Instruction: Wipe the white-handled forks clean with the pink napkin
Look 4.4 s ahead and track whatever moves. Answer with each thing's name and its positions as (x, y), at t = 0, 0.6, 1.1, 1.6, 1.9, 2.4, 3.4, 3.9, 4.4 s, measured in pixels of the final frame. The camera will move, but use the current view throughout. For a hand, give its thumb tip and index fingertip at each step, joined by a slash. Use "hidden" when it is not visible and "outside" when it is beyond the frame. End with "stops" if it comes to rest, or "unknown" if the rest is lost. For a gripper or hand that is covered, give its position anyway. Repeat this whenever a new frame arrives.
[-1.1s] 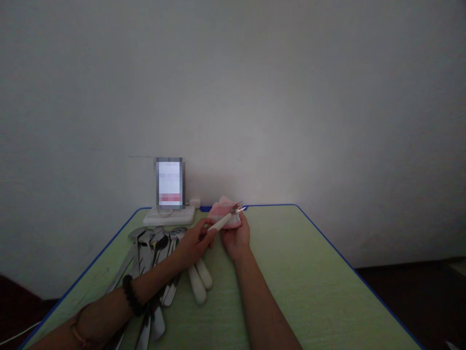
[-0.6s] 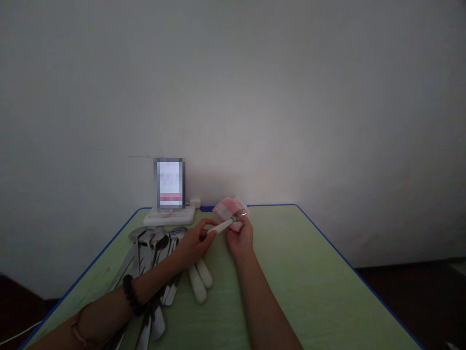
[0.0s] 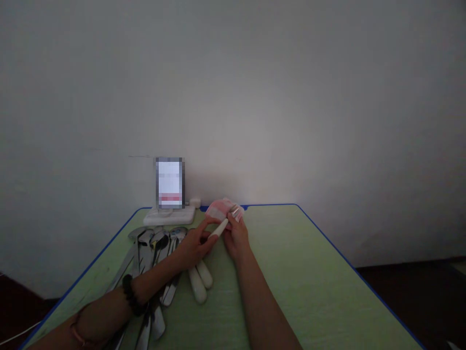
pink and white napkin: (224, 210) (223, 212) (223, 209) (219, 207) (232, 208) (218, 208) (225, 209) (212, 211) (225, 208)
left hand: (218, 235)/(221, 226) (220, 245)/(228, 235) (222, 243)/(227, 230) (219, 238)/(222, 224) (217, 233)/(220, 223) (216, 227)/(216, 220) (212, 227)/(220, 221) (218, 232)/(219, 220) (216, 230)/(217, 218)
right hand: (227, 212)/(230, 207) (226, 217)/(230, 210) (230, 209)/(228, 208) (226, 211)/(224, 212) (238, 212)/(232, 209) (229, 208)/(222, 210) (230, 210)/(228, 210) (224, 209)/(216, 213) (237, 208)/(227, 209)

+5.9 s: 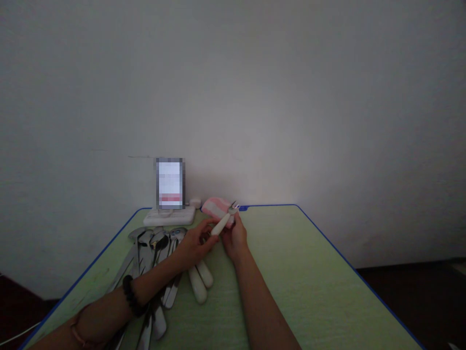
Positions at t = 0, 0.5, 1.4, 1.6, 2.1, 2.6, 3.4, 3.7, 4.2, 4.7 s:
pink and white napkin: (218, 209) (219, 209) (216, 209) (221, 209) (213, 211) (211, 212) (211, 212) (222, 216) (228, 213) (226, 211)
left hand: (218, 235)/(221, 223) (218, 236)/(221, 224) (216, 235)/(222, 226) (216, 235)/(220, 232) (216, 227)/(215, 219) (218, 230)/(218, 220) (218, 230)/(216, 220) (218, 231)/(217, 221) (201, 217)/(204, 215) (211, 231)/(215, 230)
right hand: (234, 208)/(226, 210) (235, 208)/(225, 208) (232, 209)/(225, 210) (235, 210)/(228, 209) (226, 209)/(221, 209) (224, 211)/(220, 214) (224, 212)/(219, 213) (226, 214)/(224, 213) (232, 215)/(233, 214) (225, 213)/(225, 212)

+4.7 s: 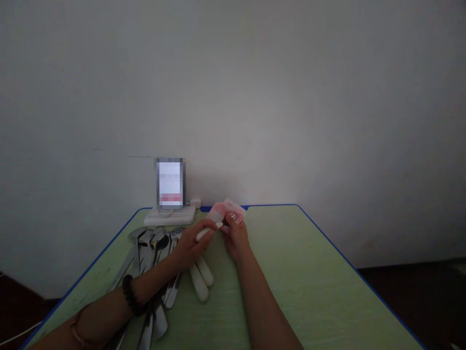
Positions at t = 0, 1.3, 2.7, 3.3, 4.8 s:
left hand: (211, 231)/(216, 230) (218, 234)/(224, 232) (221, 240)/(224, 246) (216, 231)/(222, 221) (219, 240)/(224, 226)
right hand: (226, 213)/(225, 212) (251, 212)/(237, 208) (230, 209)/(228, 215) (250, 208)/(238, 205) (234, 210)/(232, 211)

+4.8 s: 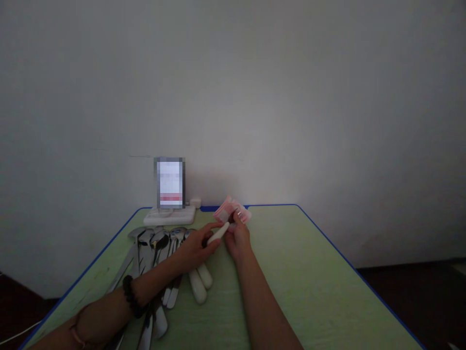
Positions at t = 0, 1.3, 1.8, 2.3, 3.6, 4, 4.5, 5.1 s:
right hand: (234, 210)/(231, 211) (229, 211)/(228, 213) (240, 207)/(230, 207) (223, 213)/(224, 210) (239, 208)/(227, 206) stops

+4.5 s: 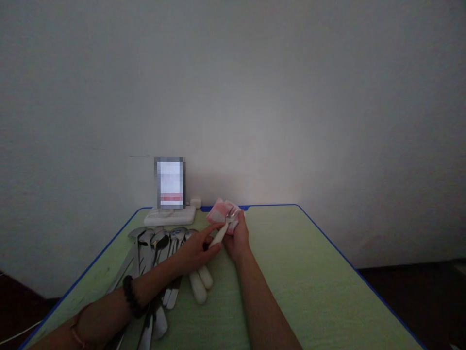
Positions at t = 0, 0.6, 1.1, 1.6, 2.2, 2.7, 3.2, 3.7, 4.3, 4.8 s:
left hand: (219, 244)/(225, 226) (220, 244)/(225, 225) (219, 241)/(224, 220) (221, 242)/(226, 221) (221, 240)/(226, 220) (222, 242)/(227, 222) (225, 240)/(228, 220) (230, 242)/(231, 221) (228, 236)/(235, 230) (227, 234)/(233, 229)
right hand: (238, 208)/(226, 206) (238, 208)/(227, 206) (225, 210)/(220, 211) (223, 211)/(219, 211) (230, 210)/(226, 209) (233, 210)/(228, 210) (230, 213)/(226, 213) (230, 210)/(225, 212) stops

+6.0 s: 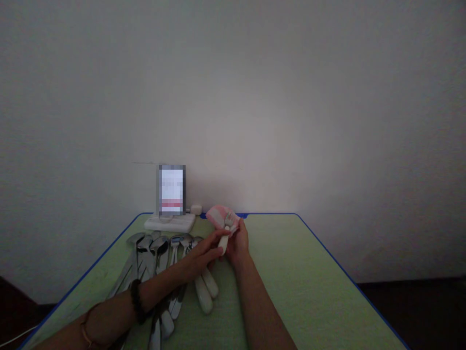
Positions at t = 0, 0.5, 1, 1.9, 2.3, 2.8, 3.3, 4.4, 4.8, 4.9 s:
white-handled fork: (226, 233) (225, 233) (223, 230) (221, 224) (223, 225) (225, 223) (221, 220) (226, 227) (223, 229) (223, 230)
pink and white napkin: (223, 218) (228, 219) (223, 217) (225, 217) (226, 217) (225, 215) (223, 215) (233, 215) (231, 216) (229, 216)
left hand: (223, 248)/(230, 234) (221, 240)/(228, 235) (218, 239)/(223, 227) (212, 226)/(214, 225) (214, 228)/(220, 228) (216, 231)/(221, 228) (210, 225)/(215, 224) (216, 234)/(220, 227) (220, 236)/(222, 229) (221, 239)/(223, 229)
right hand: (237, 215)/(223, 213) (243, 215)/(233, 213) (236, 215)/(227, 213) (238, 216)/(230, 215) (237, 215)/(231, 214) (234, 215)/(228, 214) (227, 219)/(227, 214) (239, 215)/(237, 214) (234, 214)/(233, 213) (233, 214)/(230, 213)

